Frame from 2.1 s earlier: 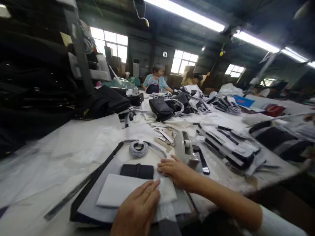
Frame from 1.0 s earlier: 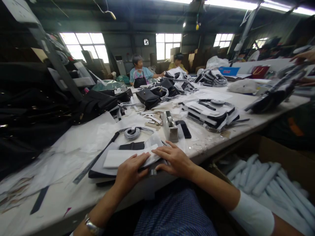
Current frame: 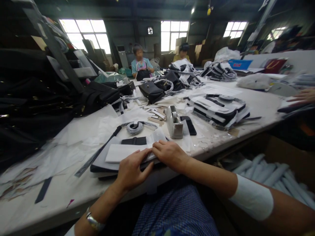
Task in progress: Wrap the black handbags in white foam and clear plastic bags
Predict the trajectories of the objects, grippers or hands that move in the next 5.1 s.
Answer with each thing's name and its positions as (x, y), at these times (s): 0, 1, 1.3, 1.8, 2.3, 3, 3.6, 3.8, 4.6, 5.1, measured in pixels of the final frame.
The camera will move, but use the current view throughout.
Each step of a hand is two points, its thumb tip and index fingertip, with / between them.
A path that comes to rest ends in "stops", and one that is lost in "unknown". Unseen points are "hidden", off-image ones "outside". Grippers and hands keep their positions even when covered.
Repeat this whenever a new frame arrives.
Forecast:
translucent plastic strip: (158, 137) (155, 149) (156, 152) (158, 166) (160, 185) (160, 193) (153, 173) (150, 146) (153, 146) (153, 143)
left hand: (149, 163)/(151, 149) (148, 165)/(154, 157) (151, 169)/(154, 157) (150, 164)/(154, 156) (150, 163)/(154, 155) (150, 164)/(154, 156) (148, 163)/(154, 155) (145, 162)/(150, 156) (152, 161)/(155, 161) (153, 157)/(153, 149)
right hand: (155, 153)/(154, 152) (168, 180)/(167, 179) (150, 186)/(150, 182) unknown

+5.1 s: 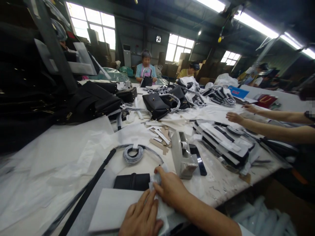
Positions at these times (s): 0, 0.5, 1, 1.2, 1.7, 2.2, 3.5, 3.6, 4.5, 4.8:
translucent plastic strip: (157, 188) (160, 202) (160, 202) (160, 202) (160, 202) (160, 202) (162, 202) (162, 202) (160, 198) (161, 198)
right hand: (156, 183)/(155, 174) (186, 162)/(185, 159) (190, 154)/(187, 158) (190, 154)/(189, 157) (197, 172)/(196, 175) (194, 185)/(192, 186) unknown

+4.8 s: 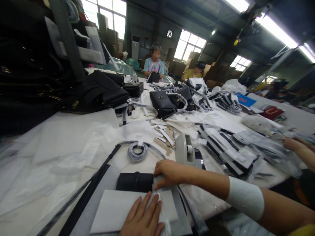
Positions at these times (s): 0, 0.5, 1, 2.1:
black handbag with white foam padding: (131, 199) (131, 199) (131, 199) (135, 193)
translucent plastic strip: (163, 199) (164, 202) hidden (162, 190)
left hand: (159, 221)/(161, 203) (160, 221)/(162, 203) (159, 220)/(162, 201) outside/(130, 223)

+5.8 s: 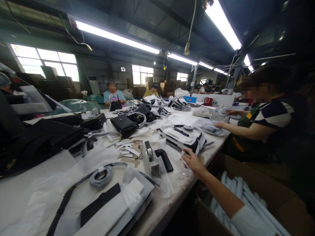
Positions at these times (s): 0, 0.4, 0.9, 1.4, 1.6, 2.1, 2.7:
black handbag with white foam padding: (108, 203) (104, 214) (103, 215) (101, 211) (103, 211) (95, 201) (69, 199)
translucent plastic strip: (190, 161) (162, 204) outside outside outside outside outside
right hand: (180, 153)/(180, 151) (158, 223)/(153, 215) outside outside outside outside/(91, 228) (82, 208)/(88, 196)

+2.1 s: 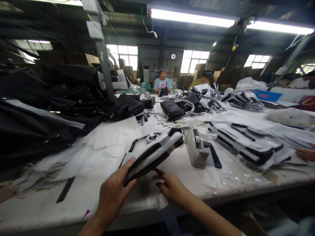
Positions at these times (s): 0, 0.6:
black handbag with white foam padding: (152, 155) (138, 145)
translucent plastic strip: (164, 205) (158, 185)
left hand: (133, 175)/(133, 159) (125, 169)/(118, 155)
right hand: (156, 184)/(151, 168) (146, 154)/(148, 150)

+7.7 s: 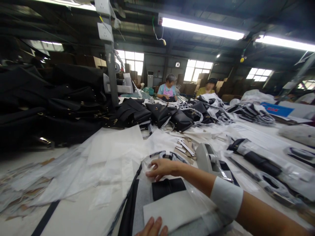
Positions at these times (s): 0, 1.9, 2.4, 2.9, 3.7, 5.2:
translucent plastic strip: (150, 170) (152, 170) (139, 186) (157, 195) (160, 231) outside
right hand: (146, 174)/(148, 173) (147, 175)/(146, 181) (152, 193)/(150, 195) (153, 192)/(149, 188) (172, 235)/(152, 231) outside

